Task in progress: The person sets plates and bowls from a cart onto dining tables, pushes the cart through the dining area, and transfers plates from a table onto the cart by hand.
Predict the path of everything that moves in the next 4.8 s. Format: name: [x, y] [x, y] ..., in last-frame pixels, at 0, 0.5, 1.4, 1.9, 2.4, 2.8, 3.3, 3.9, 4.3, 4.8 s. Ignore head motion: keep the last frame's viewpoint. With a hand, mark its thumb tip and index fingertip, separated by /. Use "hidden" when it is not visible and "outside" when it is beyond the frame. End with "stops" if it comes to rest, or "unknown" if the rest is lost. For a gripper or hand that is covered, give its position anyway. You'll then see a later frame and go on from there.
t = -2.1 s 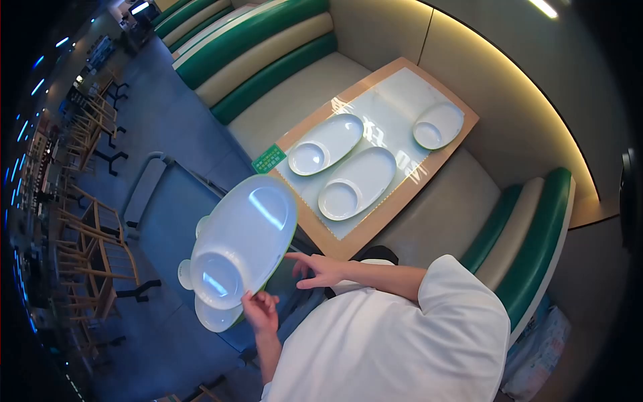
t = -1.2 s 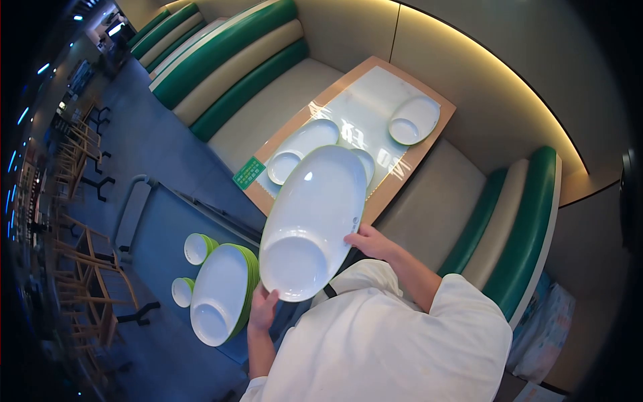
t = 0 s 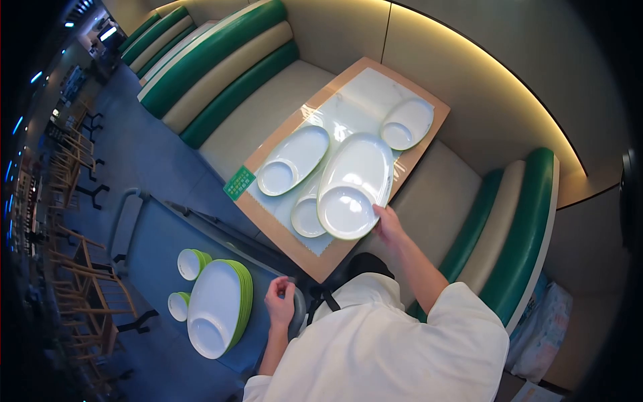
white and green oval plate: [355, 185] [358, 119] [354, 111] [356, 113] [361, 110] stops
gray serving cart: [186, 263] [200, 245] [193, 241] [193, 247] [188, 260] [180, 299] [181, 304] [164, 292] [144, 256] [134, 229]
left hand: [292, 284]/[287, 279] [313, 313]/[295, 302] [305, 318]/[295, 322] [303, 323]/[293, 325] [305, 320]/[294, 326] [308, 323]/[293, 323] [301, 326]/[291, 324] [270, 313]/[264, 313] [235, 285]/[230, 280] [163, 295]/[164, 299]
right hand: [374, 203]/[368, 205] [370, 122]/[367, 128] [357, 117]/[356, 124] [359, 124]/[362, 128] [357, 181]/[356, 183] [283, 317]/[283, 312] [273, 324]/[275, 319] [247, 307]/[253, 304] [209, 274]/[217, 271] [181, 248]/[190, 248]

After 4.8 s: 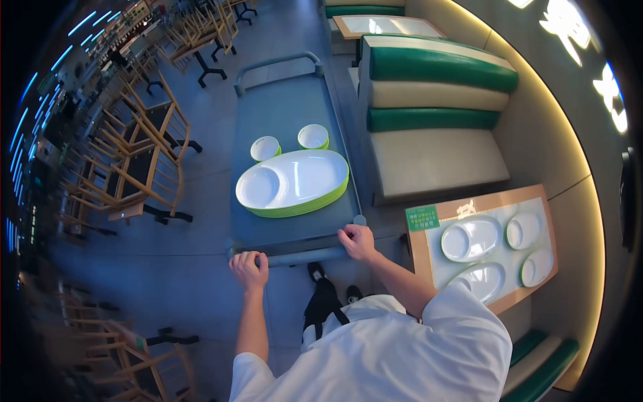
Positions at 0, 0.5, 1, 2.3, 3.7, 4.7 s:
gray serving cart: [289, 153] [286, 119] [282, 93] [287, 53] [292, 31] [296, 23]
left hand: [262, 254]/[258, 257] [255, 190]/[252, 196] [256, 141]/[254, 145] [272, 71]/[270, 74] [279, 35]/[277, 38] [287, 26]/[285, 30]
right hand: [339, 231]/[346, 238] [325, 175]/[332, 182] [320, 128]/[324, 134] [315, 62]/[318, 67] [313, 31]/[315, 35] [315, 24]/[316, 27]

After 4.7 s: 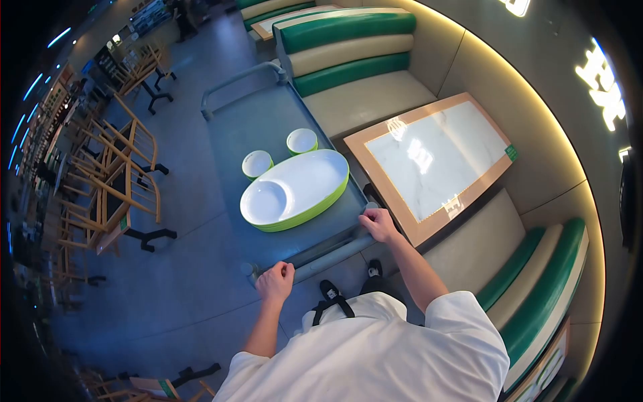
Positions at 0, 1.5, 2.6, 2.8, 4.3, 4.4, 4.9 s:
white and green oval plate: [294, 187] [317, 179] [401, 210] [383, 214] [449, 180] [450, 179] [443, 181]
left hand: [290, 264]/[287, 267] [294, 228]/[300, 231] [340, 244]/[349, 230] [353, 250]/[355, 235] [376, 233]/[361, 232] stops
right hand: [360, 217]/[365, 222] [376, 218]/[379, 223] [436, 214]/[423, 207] [424, 214]/[412, 207] [442, 208]/[443, 205] [442, 208]/[443, 205] [437, 209]/[438, 208]

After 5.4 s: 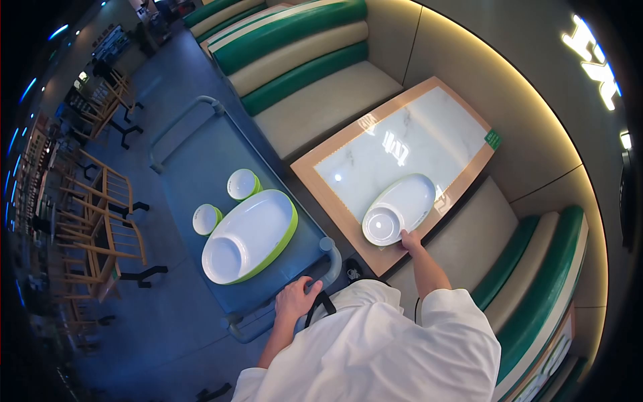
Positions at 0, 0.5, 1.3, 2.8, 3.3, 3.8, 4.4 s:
white and green oval plate: [247, 236] [247, 236] [247, 235] [325, 221] [439, 192] [455, 168] [449, 158]
left hand: [321, 283]/[309, 281] [299, 277]/[298, 274] [226, 278]/[216, 274] [310, 285]/[285, 272] [331, 289]/[323, 274] [338, 286]/[326, 276] [328, 289]/[317, 283]
right hand: [401, 230]/[402, 231] [400, 231]/[402, 240] [389, 263]/[389, 268] [328, 271]/[334, 250] [442, 219]/[440, 212] [457, 182]/[455, 182] [451, 171]/[449, 171]

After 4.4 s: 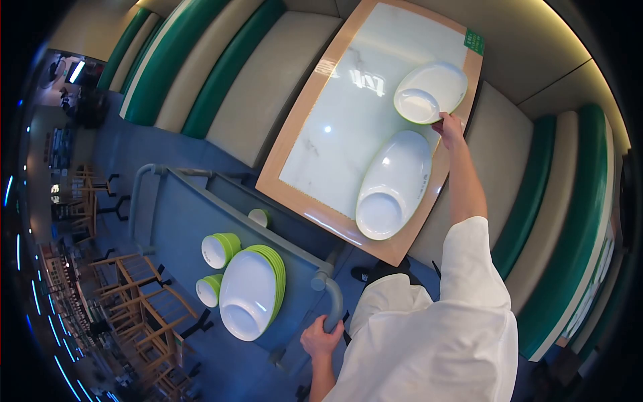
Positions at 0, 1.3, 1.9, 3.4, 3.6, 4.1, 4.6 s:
white and green oval plate: [431, 92] [439, 94] [439, 70] stops
white and green oval plate: [247, 294] [247, 294] [247, 294] [245, 291] [244, 293] [240, 292] [253, 270]
left hand: [340, 322]/[327, 319] [336, 323]/[324, 320] [337, 323]/[325, 319] [244, 333]/[255, 336] [243, 335]/[255, 339] [242, 338]/[251, 341] [268, 327]/[279, 327]
right hand: [440, 111]/[437, 111] [437, 130]/[437, 139] [432, 108]/[430, 118] [289, 323]/[298, 316] unknown

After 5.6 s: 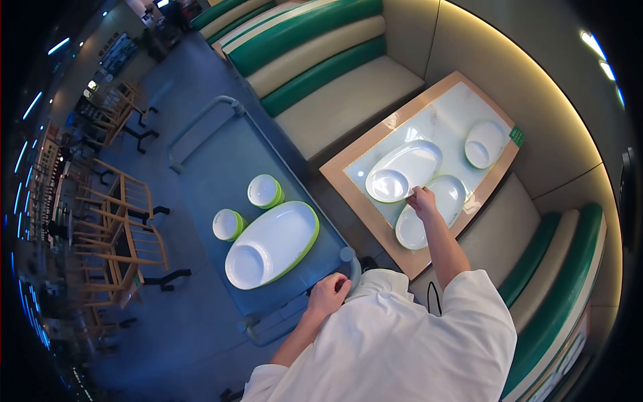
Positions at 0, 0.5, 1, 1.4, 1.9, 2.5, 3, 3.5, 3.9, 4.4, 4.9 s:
white and green oval plate: [404, 171] [398, 167] [400, 163] [403, 160] [405, 159] [414, 144] [442, 118] [452, 111] stops
left hand: [350, 282]/[346, 281] [351, 281]/[344, 280] [351, 281]/[345, 280] [351, 280]/[345, 279] [351, 281]/[345, 279] [351, 280]/[344, 277] [350, 282]/[343, 280] [349, 282]/[343, 281] [326, 276]/[324, 275] [241, 283]/[228, 278] [241, 285]/[226, 276]
right hand: [413, 188]/[412, 186] [404, 183]/[404, 181] [406, 178]/[407, 178] [406, 169]/[408, 173] [392, 174]/[407, 168] [380, 187]/[390, 173] [420, 147]/[428, 138] [382, 174]/[385, 165] [325, 206]/[328, 198] [307, 228]/[316, 206] [314, 237]/[318, 220]

